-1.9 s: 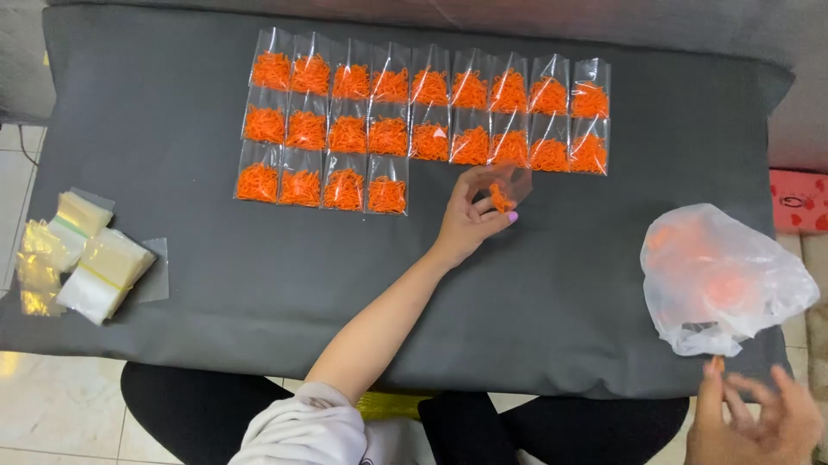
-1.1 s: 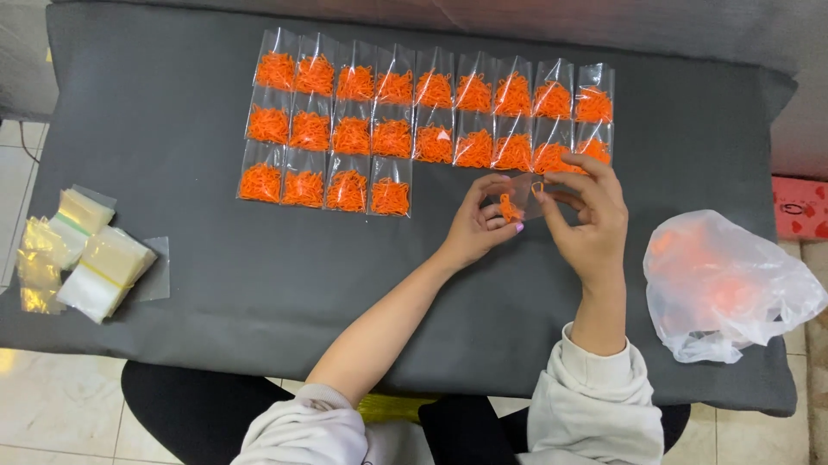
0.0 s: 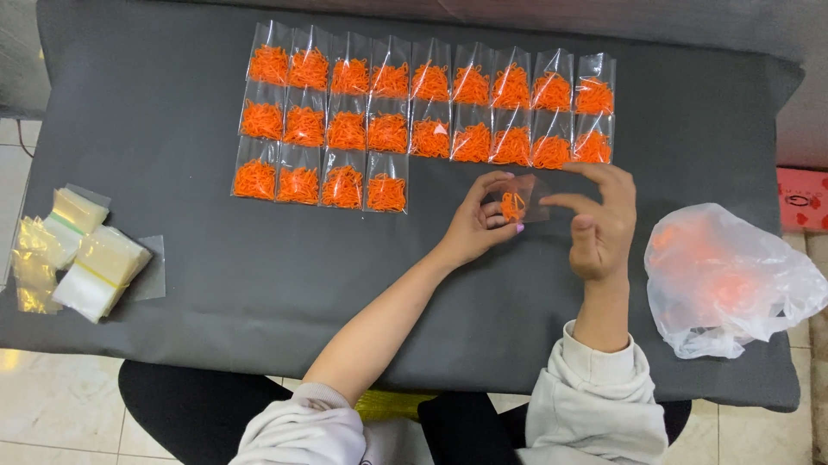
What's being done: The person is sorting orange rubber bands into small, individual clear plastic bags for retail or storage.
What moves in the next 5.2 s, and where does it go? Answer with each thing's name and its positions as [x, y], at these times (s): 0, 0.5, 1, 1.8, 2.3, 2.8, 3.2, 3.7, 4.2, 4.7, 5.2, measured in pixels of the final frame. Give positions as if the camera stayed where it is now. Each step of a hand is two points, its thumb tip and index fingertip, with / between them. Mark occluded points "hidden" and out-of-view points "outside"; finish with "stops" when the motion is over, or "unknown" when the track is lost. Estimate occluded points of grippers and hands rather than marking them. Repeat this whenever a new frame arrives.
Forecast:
small clear plastic bag of rubber bands: [523, 200] [526, 211] [517, 221] [537, 202] [547, 207] [548, 207] [538, 206] [544, 206] [543, 194] [539, 201] [537, 204]
left hand: [523, 229]/[511, 177] [528, 239]/[524, 185] [525, 242]/[526, 187] [525, 218]/[526, 183] [515, 215]/[523, 179] [516, 214]/[522, 177] [514, 210]/[524, 179] [514, 211]/[522, 178] [511, 208]/[514, 175] [501, 204]/[519, 187] [505, 209]/[522, 188]
right hand: [586, 224]/[544, 202] [565, 222]/[523, 203] [527, 230]/[500, 219] [546, 198]/[525, 201] [565, 212]/[530, 210] [576, 216]/[530, 203] [553, 214]/[521, 214] [570, 213]/[535, 206] [601, 200]/[550, 178] [602, 210]/[530, 197] [574, 220]/[523, 208]

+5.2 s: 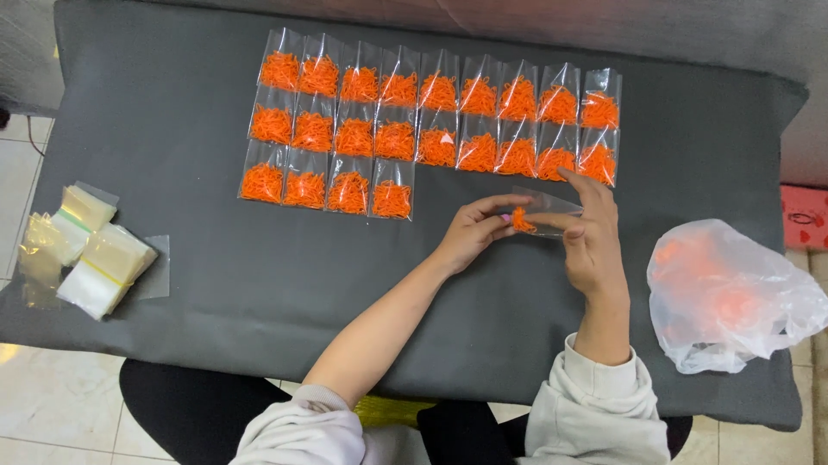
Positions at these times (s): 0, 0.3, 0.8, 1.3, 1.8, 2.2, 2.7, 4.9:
small clear plastic bag of rubber bands: [541, 216] [540, 214] [537, 215] [528, 221] [527, 222] [529, 220] [521, 207] [517, 213]
left hand: [509, 220]/[527, 199] [503, 222]/[523, 198] [529, 251]/[524, 177] [530, 246]/[519, 188] [529, 244]/[521, 192] [531, 245]/[523, 187] [526, 235]/[511, 184] [524, 239]/[508, 188]
right hand: [578, 233]/[528, 219] [572, 242]/[524, 221] [559, 246]/[525, 222] [551, 240]/[519, 225] [555, 232]/[517, 211] [545, 234]/[517, 209] [621, 235]/[593, 220] unknown

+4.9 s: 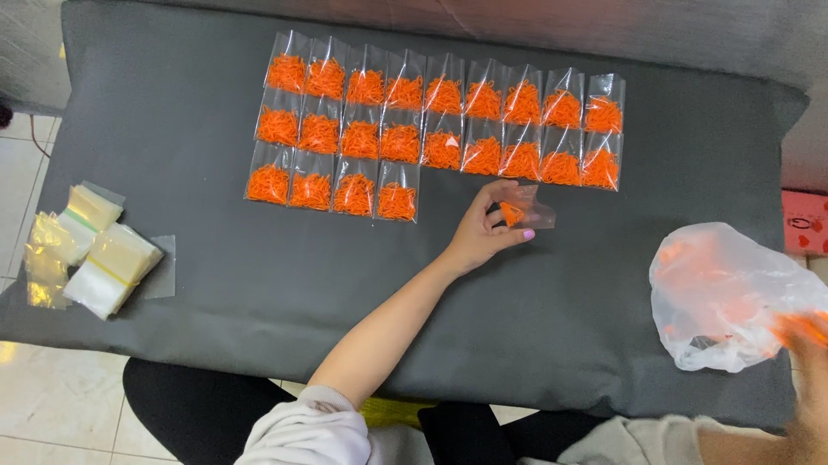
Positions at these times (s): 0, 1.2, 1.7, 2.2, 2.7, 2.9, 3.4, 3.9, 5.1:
small clear plastic bag of rubber bands: [524, 209] [531, 220] [530, 223] [533, 222] [530, 226] [529, 225] [526, 226] [514, 211] [508, 203]
bunch of orange rubber bands: hidden [566, 227] [564, 237] [562, 227] [541, 224] [534, 224] [521, 227] [512, 213] hidden
left hand: [531, 235]/[514, 184] [532, 246]/[531, 191] [534, 249]/[539, 199] [532, 230]/[536, 195] [535, 239]/[542, 193] [537, 248]/[540, 192] [529, 248]/[534, 196] [520, 236]/[515, 184] [515, 234]/[509, 178]

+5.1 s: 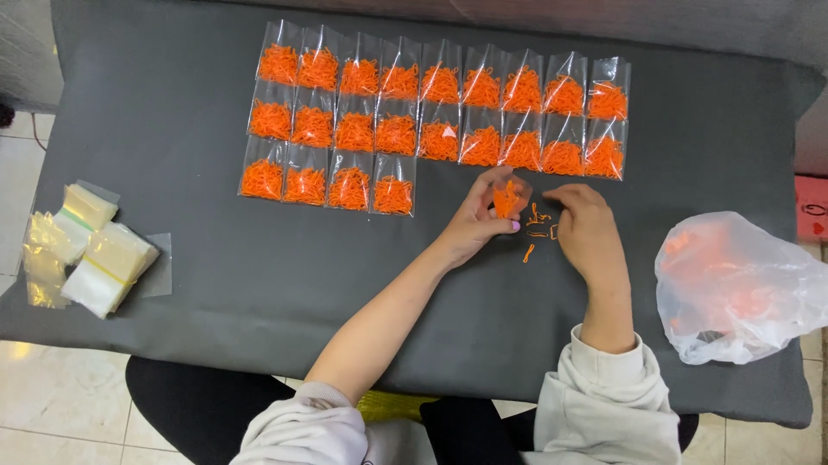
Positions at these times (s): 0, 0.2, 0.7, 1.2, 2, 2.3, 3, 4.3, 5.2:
small clear plastic bag of rubber bands: [510, 196] [511, 196] [512, 197] [517, 202] [528, 207] [535, 216] [537, 211] [529, 201] [531, 217]
few loose orange rubber bands: [540, 226] [537, 228] [530, 231] [566, 198] hidden hidden hidden hidden hidden
left hand: [518, 228]/[510, 170] [518, 228]/[509, 170] [518, 228]/[510, 167] [523, 227]/[515, 169] [528, 235]/[527, 178] [525, 242]/[510, 161] [509, 223]/[523, 171] [500, 208]/[511, 165] [504, 220]/[530, 190]
right hand: [568, 212]/[541, 203] [552, 221]/[535, 212] [525, 240]/[518, 228] [558, 199]/[561, 193] [543, 203]/[548, 187] [553, 223]/[538, 216] [605, 231]/[554, 215] [554, 191]/[559, 194] [550, 213]/[519, 215]

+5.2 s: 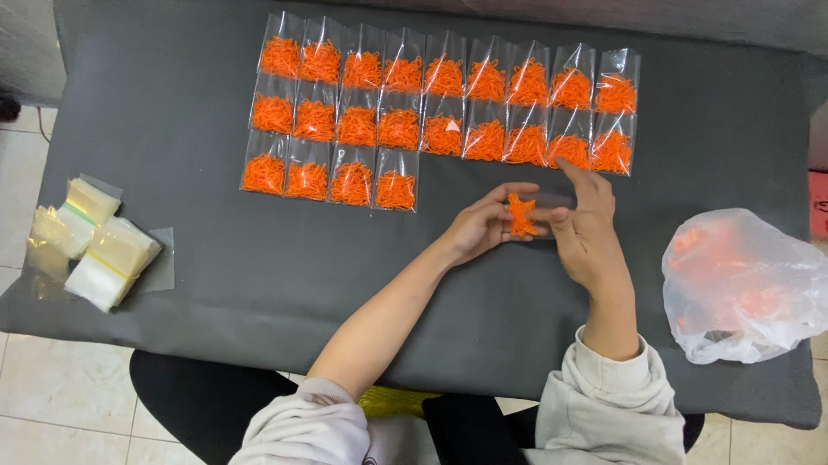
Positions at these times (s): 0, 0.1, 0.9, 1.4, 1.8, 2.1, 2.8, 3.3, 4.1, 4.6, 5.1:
small clear plastic bag of rubber bands: [537, 214] [533, 211] [538, 215] [540, 211] [539, 205] [537, 203] [551, 205] [556, 216] stops
left hand: [509, 217]/[536, 186] [505, 214]/[531, 182] [509, 215]/[537, 184] [509, 213]/[533, 185] [506, 198]/[530, 182] [506, 198]/[529, 175] [518, 200]/[536, 180] [523, 206]/[547, 192] stops
right hand: [557, 211]/[525, 213] [567, 206]/[533, 210] [572, 238]/[547, 214] [586, 234]/[541, 216] [586, 213]/[551, 189] [583, 224]/[551, 192] [613, 225]/[545, 193] [600, 225]/[541, 205] [585, 237]/[539, 211] [608, 243]/[550, 212] [588, 244]/[541, 214]

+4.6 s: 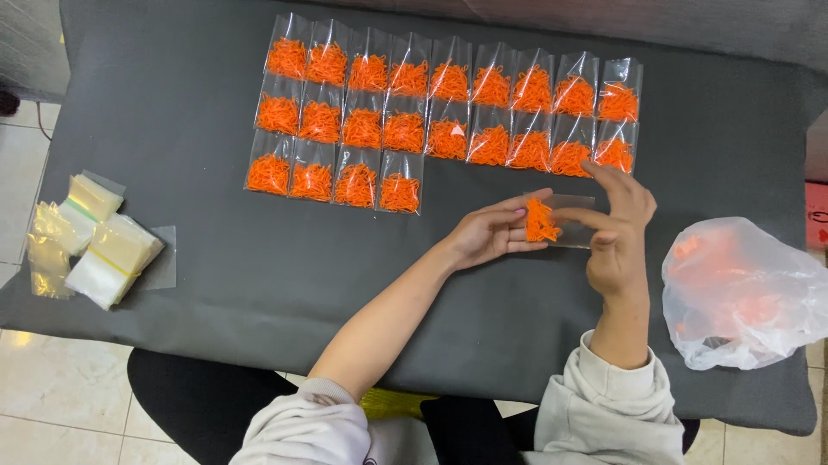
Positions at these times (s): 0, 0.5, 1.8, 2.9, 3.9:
right hand: [609, 246]/[551, 216] [589, 248]/[542, 217] [601, 243]/[546, 234] [616, 234]/[548, 215] [570, 232]/[529, 216]

